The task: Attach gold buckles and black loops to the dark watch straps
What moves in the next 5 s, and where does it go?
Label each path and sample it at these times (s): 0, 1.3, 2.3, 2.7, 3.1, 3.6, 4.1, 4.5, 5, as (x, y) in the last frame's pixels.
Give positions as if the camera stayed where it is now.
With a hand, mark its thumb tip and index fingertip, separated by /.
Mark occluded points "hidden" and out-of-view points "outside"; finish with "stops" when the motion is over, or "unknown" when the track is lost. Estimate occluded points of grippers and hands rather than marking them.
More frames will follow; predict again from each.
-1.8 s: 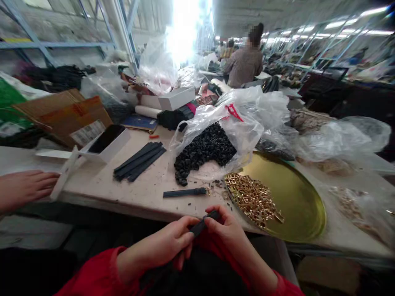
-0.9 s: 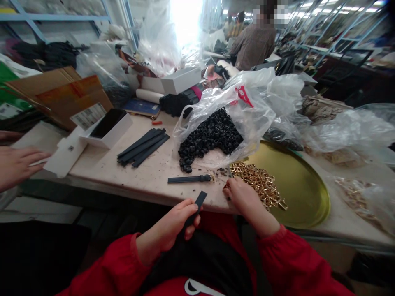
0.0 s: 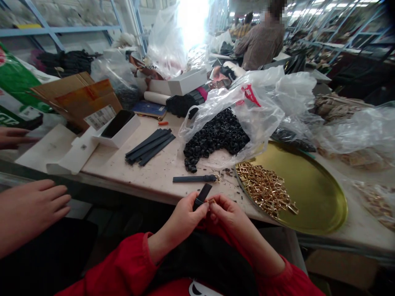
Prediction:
dark watch strap: (201, 197) (210, 218) (213, 213) (213, 217) (206, 228) (203, 221) (209, 200) (204, 174) (202, 169)
gold buckle: (210, 203) (218, 209) (206, 212) (204, 217) (211, 219) (209, 213) hidden hidden hidden
left hand: (210, 204)/(209, 203) (208, 224)/(208, 232) (211, 216)/(204, 224) (212, 223)/(200, 223) (205, 243)/(202, 205) (200, 228)/(200, 204) (208, 205)/(211, 209) (203, 175)/(200, 184) (201, 169)/(199, 177)
right hand: (209, 204)/(208, 206) (220, 207)/(220, 210) (212, 214)/(213, 219) (214, 218)/(212, 227) (212, 213)/(210, 223) (209, 206)/(209, 215) (208, 201)/(208, 205) (223, 143)/(221, 141) (222, 151)/(220, 150)

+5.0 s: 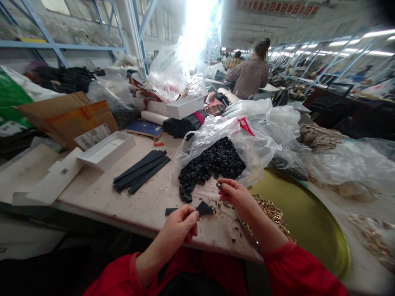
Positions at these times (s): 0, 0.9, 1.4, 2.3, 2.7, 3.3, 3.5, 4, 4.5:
dark watch strap: (201, 210) (215, 250) (207, 241) (207, 288) (201, 286) (205, 285) outside (194, 246) (186, 211)
gold buckle: hidden hidden hidden (209, 273) (213, 266) hidden hidden hidden hidden
black strap loop: (219, 186) (218, 235) (209, 235) (207, 257) (205, 269) hidden hidden hidden hidden
left hand: (201, 211)/(197, 219) (210, 252)/(208, 258) (207, 246)/(204, 256) (206, 283)/(200, 273) (205, 289)/(201, 281) (208, 291)/(204, 284) outside outside (158, 178)/(159, 178)
right hand: (222, 185)/(219, 182) (220, 247)/(220, 239) (214, 239)/(209, 230) (213, 291)/(202, 273) (209, 295)/(212, 275) (209, 278)/(208, 280) outside outside/(199, 292) (200, 213)/(200, 203)

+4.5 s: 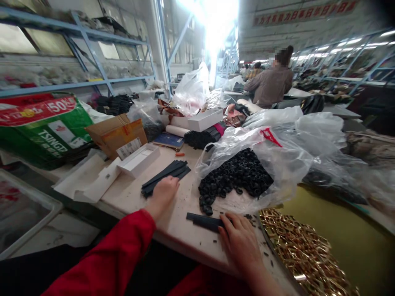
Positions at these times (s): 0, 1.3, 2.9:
dark watch strap: (207, 223) (214, 229) (214, 229)
dark watch strap: hidden (215, 275) (224, 292)
left hand: (181, 186)/(182, 187) (225, 263)/(232, 259) outside
right hand: (222, 227)/(221, 216) (243, 203)/(239, 201) outside/(238, 277)

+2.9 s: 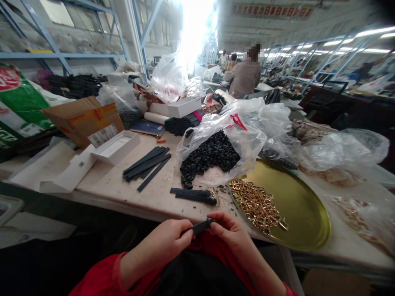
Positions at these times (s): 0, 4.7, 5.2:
dark watch strap: (197, 229) hidden (171, 185)
pink and blue phone: hidden (143, 180) (170, 147)
left hand: (194, 231)/(193, 246) outside (168, 143)/(169, 148)

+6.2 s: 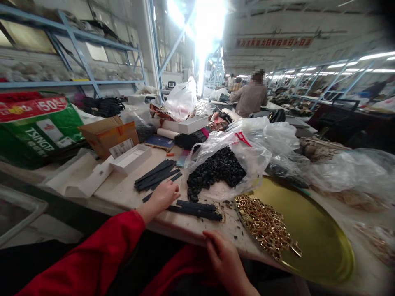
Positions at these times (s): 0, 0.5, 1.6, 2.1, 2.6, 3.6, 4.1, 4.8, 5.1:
dark watch strap: (184, 211) (210, 232) (201, 196) (218, 215) (225, 223) (219, 217) (216, 221) (220, 211) (219, 222)
black strap loop: hidden hidden (228, 179) (229, 219) (230, 226) (226, 224) hidden hidden hidden
left hand: (179, 196)/(177, 194) (200, 233)/(197, 233) (207, 204)/(212, 211) (213, 225)/(211, 240) (216, 235)/(214, 248) (216, 230)/(219, 243) (212, 230)/(213, 242) (218, 225)/(215, 238) (217, 233)/(215, 244)
right hand: (210, 241)/(202, 235) (220, 236)/(223, 227) (229, 180)/(231, 184) (232, 216)/(230, 215) (233, 223)/(231, 225) (230, 220)/(228, 220) (236, 207)/(233, 202) (242, 201)/(243, 199) (242, 204)/(243, 202)

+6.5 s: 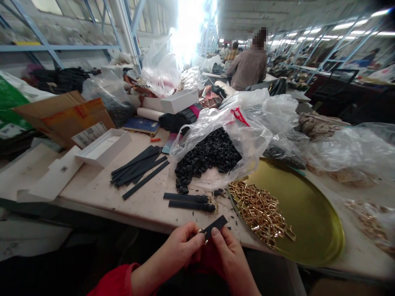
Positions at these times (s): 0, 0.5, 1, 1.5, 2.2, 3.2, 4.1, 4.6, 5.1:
dark watch strap: (212, 229) (212, 235) (213, 261) (215, 256) (202, 209) (203, 261) (199, 249) (202, 265) hidden
gold buckle: (204, 235) (202, 239) (201, 257) (199, 252) (194, 214) (201, 264) (217, 242) (217, 258) hidden
left hand: (208, 234)/(200, 243) (206, 242)/(196, 248) (210, 266)/(197, 265) (207, 265)/(194, 261) (195, 212)/(197, 216) (205, 271)/(210, 264) (197, 258)/(208, 248) (203, 277)/(214, 261) (207, 273)/(205, 288)
right hand: (211, 231)/(206, 232) (205, 245)/(205, 238) (211, 267)/(206, 268) (208, 258)/(211, 262) (223, 171)/(221, 171) (211, 261)/(213, 254) (209, 237)/(217, 245) (208, 255)/(205, 259) (213, 267)/(200, 257)

